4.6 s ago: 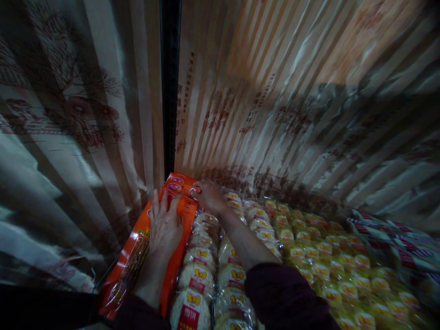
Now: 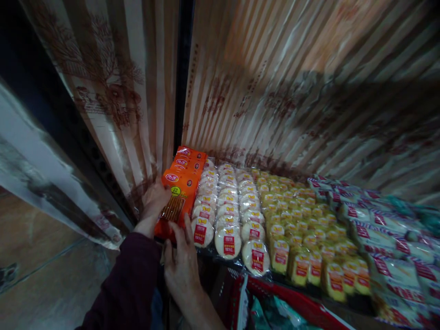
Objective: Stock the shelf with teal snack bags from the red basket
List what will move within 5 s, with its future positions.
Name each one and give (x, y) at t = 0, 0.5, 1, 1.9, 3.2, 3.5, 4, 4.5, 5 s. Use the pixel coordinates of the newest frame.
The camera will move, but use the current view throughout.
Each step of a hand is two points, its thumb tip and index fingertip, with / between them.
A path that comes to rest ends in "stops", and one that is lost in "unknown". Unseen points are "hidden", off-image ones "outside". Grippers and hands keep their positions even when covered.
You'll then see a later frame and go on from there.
left hand: (167, 186)/(162, 177) (168, 186)/(162, 179) (166, 184)/(164, 179) (164, 184)/(162, 181) (165, 182)/(162, 180) (165, 182)/(162, 179) (165, 181)/(161, 178) (163, 181)/(161, 178) (166, 176)/(168, 173)
right hand: (173, 244)/(169, 224) (176, 246)/(177, 222) (165, 229)/(175, 210) (166, 217)/(183, 198) (170, 208)/(186, 191) (171, 208)/(187, 191) (170, 210)/(184, 192) (172, 211)/(182, 194) (176, 207)/(179, 188)

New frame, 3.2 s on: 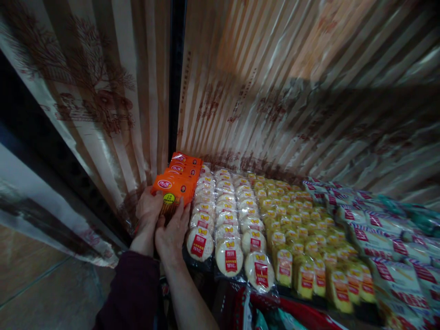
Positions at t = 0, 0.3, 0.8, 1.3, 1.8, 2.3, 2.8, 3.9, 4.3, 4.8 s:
orange snack stick packet: (166, 209) (167, 208) (166, 209) (164, 209) (165, 208) (161, 212) (159, 212) (166, 219) stops
left hand: (158, 191)/(156, 189) (159, 191)/(156, 187) (158, 189)/(155, 187) (157, 190)/(154, 187) (160, 185)/(162, 181) (183, 194)/(189, 190) (183, 194)/(188, 190) (238, 280)/(241, 251) (234, 272)/(237, 245) (226, 259)/(228, 237)
right hand: (164, 220)/(181, 200) (166, 219)/(182, 200) (164, 221)/(179, 201) (167, 222)/(177, 203) (170, 218)/(174, 197) (199, 188)/(201, 170) (198, 180)/(200, 166) (255, 289)/(261, 261) (246, 278)/(249, 253) (244, 271)/(251, 248)

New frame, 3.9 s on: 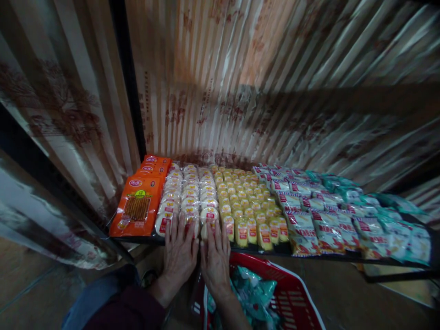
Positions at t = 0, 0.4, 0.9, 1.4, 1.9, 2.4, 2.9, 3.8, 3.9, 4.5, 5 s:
left hand: (192, 240)/(194, 219) (191, 236)/(192, 216) (186, 229)/(186, 212) (189, 228)/(187, 211) (190, 229)/(189, 212) (190, 231)/(191, 213) (186, 232)/(186, 214) (187, 227)/(185, 212) (185, 228)/(183, 211) (188, 230)/(184, 212) (192, 232)/(190, 216)
right hand: (204, 243)/(208, 223) (200, 238)/(202, 221) (198, 234)/(203, 217) (201, 231)/(206, 214) (201, 232)/(205, 215) (201, 235)/(204, 217) (199, 235)/(200, 218) (197, 230)/(199, 214) (197, 230)/(199, 214) (197, 231)/(199, 214) (199, 234)/(202, 217)

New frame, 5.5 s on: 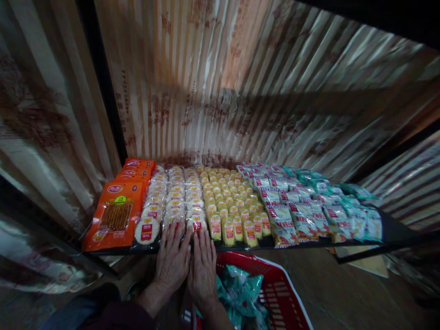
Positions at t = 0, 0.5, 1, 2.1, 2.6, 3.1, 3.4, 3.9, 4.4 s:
left hand: (188, 244)/(191, 227) (193, 244)/(195, 227) (189, 245)/(193, 226) (201, 262)/(209, 245) unknown
right hand: (194, 255)/(196, 234) (198, 255)/(199, 235) (199, 264)/(198, 241) (224, 290)/(227, 267) outside/(244, 313) outside (248, 320)/(238, 309) (234, 240)/(246, 224) (244, 240)/(255, 226)

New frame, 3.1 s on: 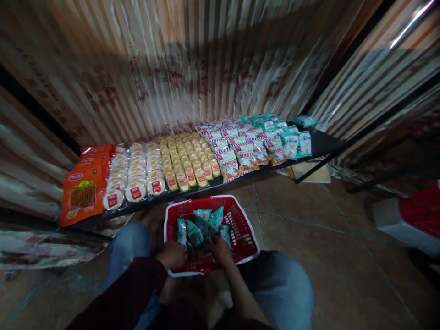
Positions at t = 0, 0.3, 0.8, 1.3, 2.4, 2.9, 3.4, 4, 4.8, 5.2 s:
left hand: (187, 254)/(183, 253) (179, 223)/(185, 214) (170, 198)/(169, 183) (187, 191)/(190, 178) (191, 189)/(193, 176) (195, 188)/(197, 177) (193, 187)/(198, 176) (197, 188)/(200, 177) (194, 189)/(197, 177) (190, 190)/(192, 178)
right hand: (211, 240)/(208, 240) (205, 231)/(201, 228) (184, 183)/(190, 170) (193, 182)/(199, 169) (197, 172)/(199, 159) (200, 174)/(198, 162) (203, 175)/(208, 163) (204, 175)/(208, 162) (202, 179)/(203, 166) (200, 177)/(203, 164)

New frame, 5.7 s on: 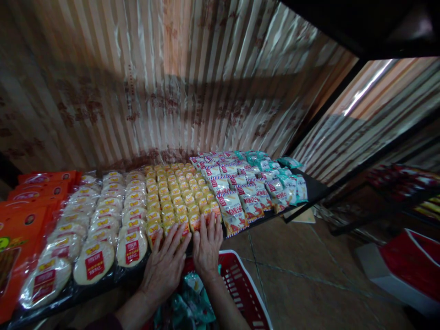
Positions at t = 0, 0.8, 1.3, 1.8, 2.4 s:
left hand: (187, 255)/(193, 235) (179, 255)/(184, 234) (163, 253)/(166, 229) (164, 257)/(167, 234) (156, 296)/(159, 264)
right hand: (198, 232)/(204, 215) (198, 232)/(203, 215) (189, 233)/(193, 216) (170, 242)/(170, 224) (170, 270)/(167, 249)

